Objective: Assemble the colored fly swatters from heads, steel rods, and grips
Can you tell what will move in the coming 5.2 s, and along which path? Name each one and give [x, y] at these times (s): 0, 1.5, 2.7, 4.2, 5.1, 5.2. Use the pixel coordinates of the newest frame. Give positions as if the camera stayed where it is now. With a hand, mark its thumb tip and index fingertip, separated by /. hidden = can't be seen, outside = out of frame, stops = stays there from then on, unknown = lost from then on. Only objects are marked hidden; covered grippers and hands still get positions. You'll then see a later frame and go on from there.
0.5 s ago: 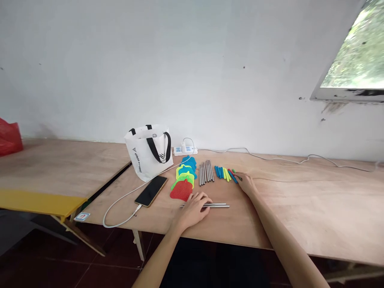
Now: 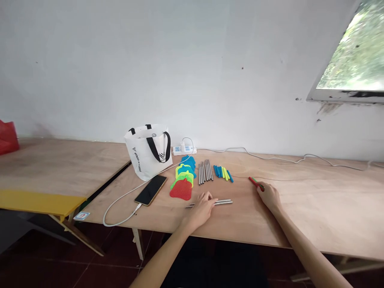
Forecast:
red swatter head: [181, 190] [183, 191] [176, 206] [180, 193] stops
green swatter head: [179, 180] [184, 179] [186, 213] [183, 202] stops
red grip: [254, 182] [238, 193] stops
green grip: [256, 181] [241, 192] stops
steel rod: [217, 201] [204, 201] [210, 193] [208, 194] [216, 203] [216, 203]
steel rod: [218, 203] [206, 205] [213, 196] [211, 198] [225, 208] [225, 208]
left hand: [211, 204]/[219, 201] [182, 193]/[178, 181] [176, 207]/[180, 195] [182, 201]/[178, 193] [209, 203]/[208, 203] [209, 203]/[209, 202]
right hand: [258, 188]/[254, 184] [221, 208]/[214, 198] [228, 201]/[219, 195] [229, 204]/[218, 194] [241, 196]/[234, 189] [243, 197]/[237, 190]

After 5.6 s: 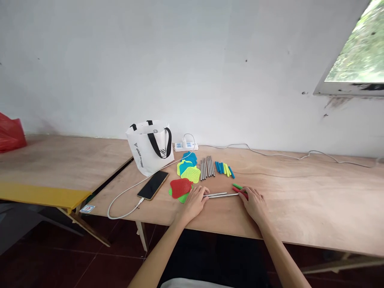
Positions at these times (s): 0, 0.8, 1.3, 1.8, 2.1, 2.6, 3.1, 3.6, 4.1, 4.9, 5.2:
red grip: [238, 191] [234, 190] [234, 192] [224, 200] [224, 196] [226, 189] stops
green grip: [238, 186] [238, 186] [238, 186] [238, 186] [238, 186] [243, 189] [239, 188] [237, 191] [228, 195] stops
steel rod: [215, 194] [214, 189] [214, 191] [211, 199] [210, 194] [209, 187] stops
steel rod: [223, 196] [214, 193] [217, 205] [217, 205] [217, 205] [226, 201] [220, 191] [219, 191] [214, 195] [211, 192] [209, 194]
left hand: [207, 196]/[210, 196] [207, 192]/[210, 191] [209, 195]/[214, 192] [213, 200]/[218, 196] [209, 196]/[212, 196] [211, 199]/[212, 199] [205, 189]/[206, 191] [205, 190]/[207, 192] [207, 194]/[207, 195] [213, 199]/[211, 203] [212, 199]/[209, 205]
right hand: [241, 192]/[240, 192] [237, 192]/[233, 190] [236, 193]/[231, 192] [228, 200]/[222, 198] [230, 197]/[225, 193] [245, 192]/[242, 190] [242, 191]/[236, 187] [239, 193]/[230, 189] [232, 196]/[225, 193] [234, 195]/[226, 191] [230, 197]/[225, 198]

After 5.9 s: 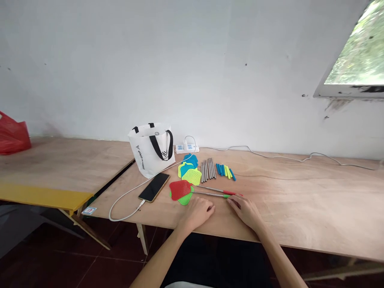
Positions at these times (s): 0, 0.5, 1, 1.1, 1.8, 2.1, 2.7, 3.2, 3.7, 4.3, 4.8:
red swatter head: [180, 190] [180, 190] [181, 188] [182, 189] [184, 188] [183, 184] [185, 178] [188, 181] [188, 181] [193, 184] [204, 188]
red grip: [231, 194] [231, 194] [231, 194] [231, 191] [228, 192] [228, 198] [236, 190] [247, 200] [249, 201] [253, 206] [261, 213]
steel rod: [210, 189] [210, 189] [210, 189] [211, 189] [210, 190] [210, 196] [220, 183] [213, 188] [214, 188] [218, 194] [224, 199]
left hand: [215, 207]/[210, 215] [223, 210]/[214, 219] [181, 193]/[173, 180] [180, 195]/[173, 180] [184, 187]/[181, 185] [183, 181]/[182, 179] [181, 171]/[182, 169] [184, 172]/[185, 171] [183, 172]/[185, 171] [192, 176]/[193, 175] [201, 182]/[202, 179]
right hand: [230, 199]/[226, 202] [230, 199]/[227, 202] [230, 199]/[226, 196] [230, 200]/[226, 194] [222, 202]/[219, 199] [224, 200]/[223, 194] [235, 194]/[227, 188] [228, 197]/[221, 189] [231, 198]/[221, 189] [226, 199]/[220, 192] [228, 201]/[221, 199]

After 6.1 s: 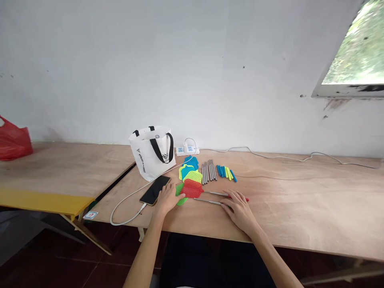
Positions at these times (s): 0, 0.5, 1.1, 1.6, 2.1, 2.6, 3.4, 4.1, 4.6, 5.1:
green swatter head: [180, 194] [178, 199] [181, 182] [196, 185] [199, 186] [199, 186] [202, 189] [196, 195] [189, 199] [188, 196]
green grip: [229, 206] [245, 204] [253, 208] [264, 218] [264, 219] [264, 219] [276, 217] [266, 218] [248, 203] [240, 200]
steel rod: [208, 202] [211, 210] [219, 195] [228, 193] [228, 193] [227, 195] [230, 200] [223, 205] [216, 201] [216, 199]
left hand: [182, 193]/[178, 186] [182, 202]/[173, 192] [181, 180]/[176, 170] [194, 177]/[194, 174] [199, 179]/[199, 178] [199, 180]/[199, 178] [202, 186]/[202, 184] [201, 197]/[199, 189] [192, 197]/[189, 187] [186, 189]/[186, 185]
right hand: [224, 204]/[219, 203] [220, 208]/[216, 206] [229, 201]/[218, 194] [231, 197]/[224, 192] [229, 199]/[223, 193] [229, 200]/[222, 195] [233, 202]/[225, 199] [223, 204]/[219, 203] [232, 202]/[221, 197] [239, 198]/[236, 190]

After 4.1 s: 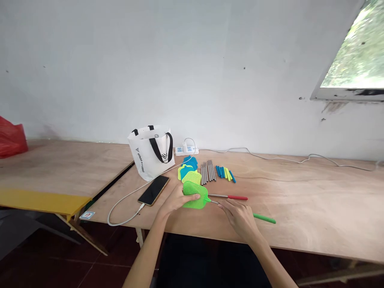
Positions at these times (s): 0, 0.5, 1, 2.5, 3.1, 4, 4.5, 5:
green swatter head: [196, 195] [188, 199] stops
green grip: [265, 218] [247, 203] [238, 200] stops
steel rod: [223, 206] [215, 201] stops
left hand: [200, 198]/[199, 189] [191, 198]/[188, 187] [185, 189]/[185, 185] [182, 188]/[181, 189] stops
right hand: [222, 204]/[218, 204] [231, 203]/[220, 197] [238, 199]/[235, 191] [250, 198]/[245, 193] [250, 198]/[245, 194] [250, 198]/[245, 193] [250, 198]/[245, 193] [237, 201]/[234, 199]

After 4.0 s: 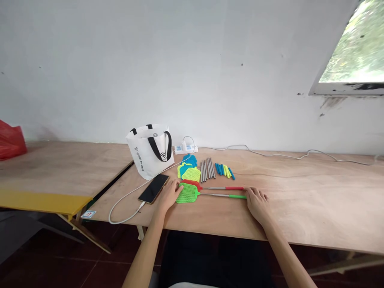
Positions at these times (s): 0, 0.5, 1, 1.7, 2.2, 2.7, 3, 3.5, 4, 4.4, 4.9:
red swatter head: [192, 183] [192, 183] [192, 183] [192, 183] [192, 183] [192, 183] [197, 186] [192, 184] [196, 186] [197, 187] [190, 193]
green swatter head: [187, 194] [187, 194] [188, 195] [193, 191] [198, 194] [188, 198] [190, 200] [187, 199] [190, 200] [190, 202] [191, 183]
red grip: [235, 188] [235, 188] [235, 188] [235, 188] [235, 188] [242, 189] [237, 195] [237, 195] [236, 196] [253, 202] [253, 202]
green grip: [238, 197] [238, 197] [238, 197] [253, 208] [252, 209] [233, 200] [233, 201] [231, 200] [230, 198] [235, 201] [245, 207]
steel rod: [214, 188] [214, 188] [214, 188] [214, 188] [214, 188] [221, 189] [220, 194] [215, 192] stops
steel rod: [215, 195] [215, 195] [216, 196] [218, 198] [222, 201] [215, 199] [216, 200] [214, 199] [215, 198] [215, 199] [215, 194]
left hand: [182, 186]/[181, 188] [182, 186]/[181, 188] [184, 187]/[181, 189] [189, 179]/[186, 177] [200, 184]/[195, 178] [190, 190]/[185, 188] [192, 193]/[189, 185] [190, 190]/[187, 177] [189, 183]/[189, 174] [194, 191]/[189, 181] [210, 210]/[211, 212]
right hand: [249, 195]/[244, 190] [249, 195]/[244, 190] [236, 197]/[233, 196] [223, 199]/[219, 197] [222, 200]/[216, 199] [228, 199]/[225, 195] [231, 199]/[226, 199] [229, 200]/[221, 193] [229, 195]/[229, 198] [227, 198]/[222, 195] [223, 198]/[221, 200]

